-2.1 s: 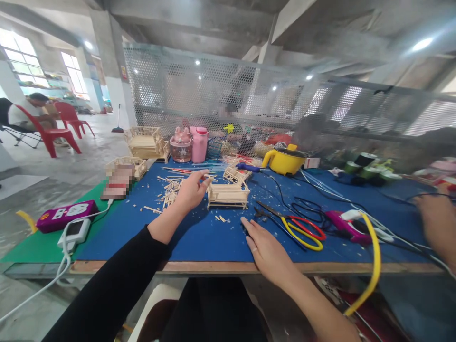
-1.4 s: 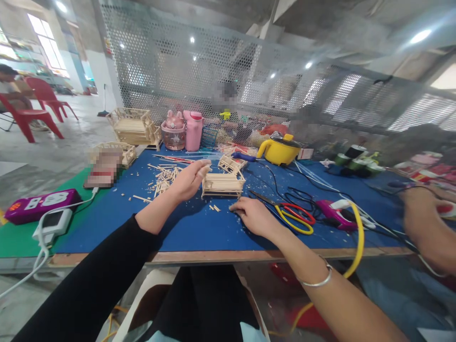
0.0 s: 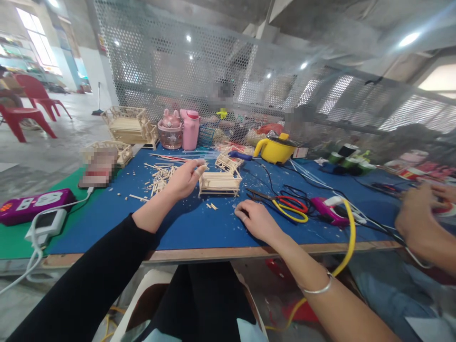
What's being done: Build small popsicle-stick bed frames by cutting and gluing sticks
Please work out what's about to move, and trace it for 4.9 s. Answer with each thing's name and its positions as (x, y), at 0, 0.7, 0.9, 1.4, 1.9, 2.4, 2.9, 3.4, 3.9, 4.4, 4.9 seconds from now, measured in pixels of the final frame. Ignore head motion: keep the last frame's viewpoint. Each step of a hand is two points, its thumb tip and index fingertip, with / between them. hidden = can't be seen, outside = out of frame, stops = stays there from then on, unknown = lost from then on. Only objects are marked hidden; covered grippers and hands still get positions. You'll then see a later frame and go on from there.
scissors with yellow and red handles: (282, 204) (282, 204) (282, 204) (282, 204) (282, 204) (282, 204) (282, 204) (289, 202) (312, 206) hidden (322, 208)
short wooden stick piece: (213, 206) (213, 206) (213, 206) (218, 202) (224, 198) (229, 194) hidden hidden hidden hidden hidden
left hand: (204, 167)/(206, 164) (204, 167)/(207, 165) (204, 168)/(207, 165) (203, 166)/(204, 161) (205, 167)/(206, 162) (226, 195)/(227, 191) (234, 214)/(224, 213) (226, 215)/(225, 206) (226, 208)/(227, 211) (231, 213)/(226, 214) (226, 198)/(227, 201)
right hand: (237, 211)/(235, 215) (238, 208)/(233, 212) (243, 202)/(234, 200) (213, 206)/(213, 207) (224, 201)/(221, 205) (233, 204)/(229, 196) (280, 212)/(277, 205) (292, 211)/(281, 199) (302, 215)/(288, 203) (281, 223)/(276, 204) (259, 214)/(258, 206)

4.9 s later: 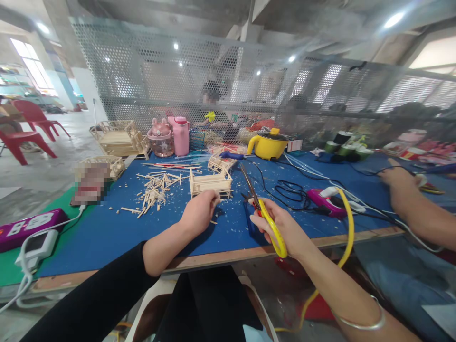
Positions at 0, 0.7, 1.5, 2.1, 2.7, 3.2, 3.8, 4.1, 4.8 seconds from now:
scissors with yellow and red handles: (261, 209) (233, 208) (233, 209) (229, 211) (227, 211) (230, 211) stops
short wooden stick piece: hidden (214, 192) (217, 194) (219, 194) (219, 195) (226, 197) hidden hidden hidden
left hand: (217, 200)/(219, 203) (223, 192)/(213, 190) (224, 195)/(213, 191) (226, 198)/(211, 194) (227, 200)/(209, 196) (228, 201)/(229, 203) (224, 203)/(223, 211) stops
right hand: (248, 214)/(249, 205) (227, 222)/(232, 205) (227, 222)/(229, 202) (229, 225)/(227, 202) (228, 223)/(231, 204) (229, 218)/(229, 205) (225, 229)/(226, 206) (235, 222)/(228, 208) (237, 226)/(229, 204)

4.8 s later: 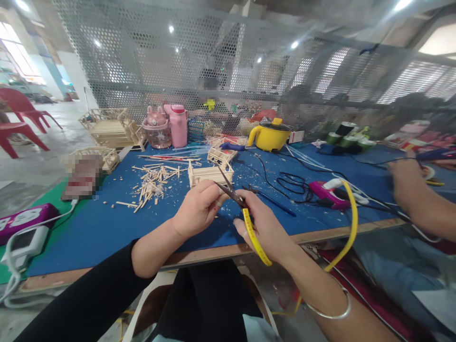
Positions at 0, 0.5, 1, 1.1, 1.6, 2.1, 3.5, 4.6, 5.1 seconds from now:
scissors with yellow and red handles: (244, 209) (245, 210) (243, 210) (243, 210) (245, 211) (249, 212) (257, 204) (246, 206) (247, 208)
left hand: (226, 195)/(224, 203) (224, 195)/(227, 197) (224, 197)/(229, 197) (223, 197)/(229, 198) (223, 198)/(230, 199) (227, 198)/(228, 203) (227, 190)/(225, 201) (220, 197)/(226, 199) (218, 201)/(227, 206)
right hand: (240, 220)/(231, 197) (239, 223)/(232, 197) (238, 222)/(232, 197) (237, 223)/(233, 197) (237, 220)/(233, 198) (238, 216)/(237, 205) (237, 212)/(242, 191) (228, 225)/(237, 194) (230, 228)/(237, 192)

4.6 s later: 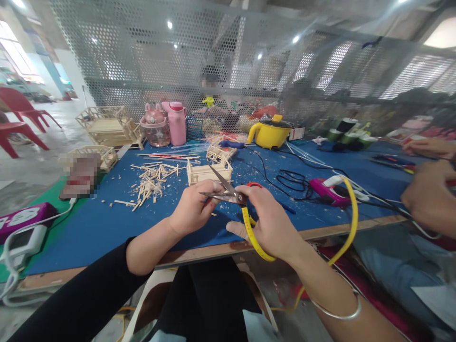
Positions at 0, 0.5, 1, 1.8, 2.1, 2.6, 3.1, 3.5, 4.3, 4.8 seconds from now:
scissors with yellow and red handles: (244, 204) (245, 205) (248, 208) (268, 190) (275, 190) stops
short wooden stick piece: (222, 194) (224, 193) (226, 193) (230, 205) (210, 171) hidden hidden hidden (206, 170) (208, 172)
left hand: (217, 195)/(224, 197) (215, 199)/(225, 204) (227, 197)/(224, 201) (230, 205)/(229, 211) (216, 174)/(208, 190) (180, 139)/(186, 144) (193, 161)/(197, 153) (194, 167)/(197, 156) (201, 175)/(210, 162) (200, 172)/(206, 161)
right hand: (226, 223)/(235, 192) (228, 226)/(235, 190) (232, 221)/(236, 204) (257, 178)/(253, 172) (209, 178)/(205, 179) (206, 180)/(205, 184) (206, 178)/(204, 178) (205, 179)/(207, 175) (207, 178)/(209, 176) (212, 180)/(211, 173)

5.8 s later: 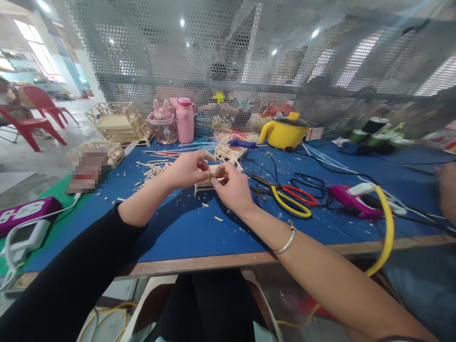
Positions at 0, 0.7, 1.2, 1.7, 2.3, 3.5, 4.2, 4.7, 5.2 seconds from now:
small popsicle-stick bed frame: (212, 180) (224, 177) (218, 166) (209, 154) (212, 173) stops
blue hot glue gun: (242, 143) (242, 143) (242, 143) (242, 143) (242, 143) (242, 143) (240, 142) (254, 133) (256, 188)
short wooden stick piece: (214, 171) hidden hidden hidden hidden (225, 183) (219, 198) (214, 200) (211, 201)
left hand: (210, 175)/(214, 162) (207, 193)/(197, 197) (202, 163)/(199, 163) (205, 143)/(206, 147) (219, 177)/(222, 182) (225, 193)/(226, 192) (217, 197)/(222, 198) (211, 200)/(215, 203) (208, 203)/(211, 204)
right hand: (214, 179)/(215, 176) (248, 161)/(253, 153) (240, 166)/(246, 160) (247, 164)/(252, 157) (248, 162)/(250, 157) (226, 189)/(226, 181) (239, 146)/(238, 141) (250, 126)/(249, 135) (262, 197)/(264, 202)

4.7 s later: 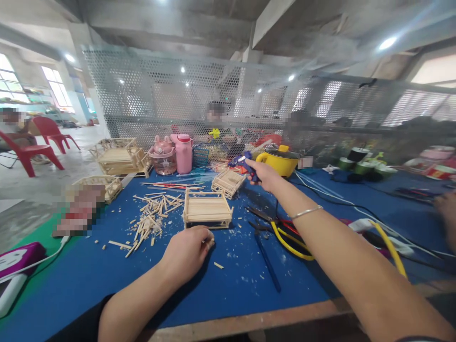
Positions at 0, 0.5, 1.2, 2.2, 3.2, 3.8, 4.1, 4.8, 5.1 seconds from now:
blue hot glue gun: (248, 167) (253, 227) (242, 225) (242, 223) (230, 178) (236, 181) stops
short wooden stick piece: (211, 241) (209, 242) (206, 240) (206, 240) (207, 234) (210, 224) hidden hidden hidden
left hand: (208, 241)/(212, 244) (205, 244)/(209, 245) (204, 241)/(206, 242) (205, 241)/(206, 242) (206, 237)/(211, 235) (212, 225)/(209, 226) (213, 225)/(209, 226) (215, 231)/(211, 229) (223, 235)/(216, 245)
right hand: (244, 162)/(244, 169) (261, 240)/(263, 245) (247, 236)/(239, 223) (247, 234)/(240, 222) (229, 180)/(229, 171) (236, 210)/(228, 209) (231, 226)/(227, 223) (233, 227)/(233, 229) (223, 237)/(214, 237)

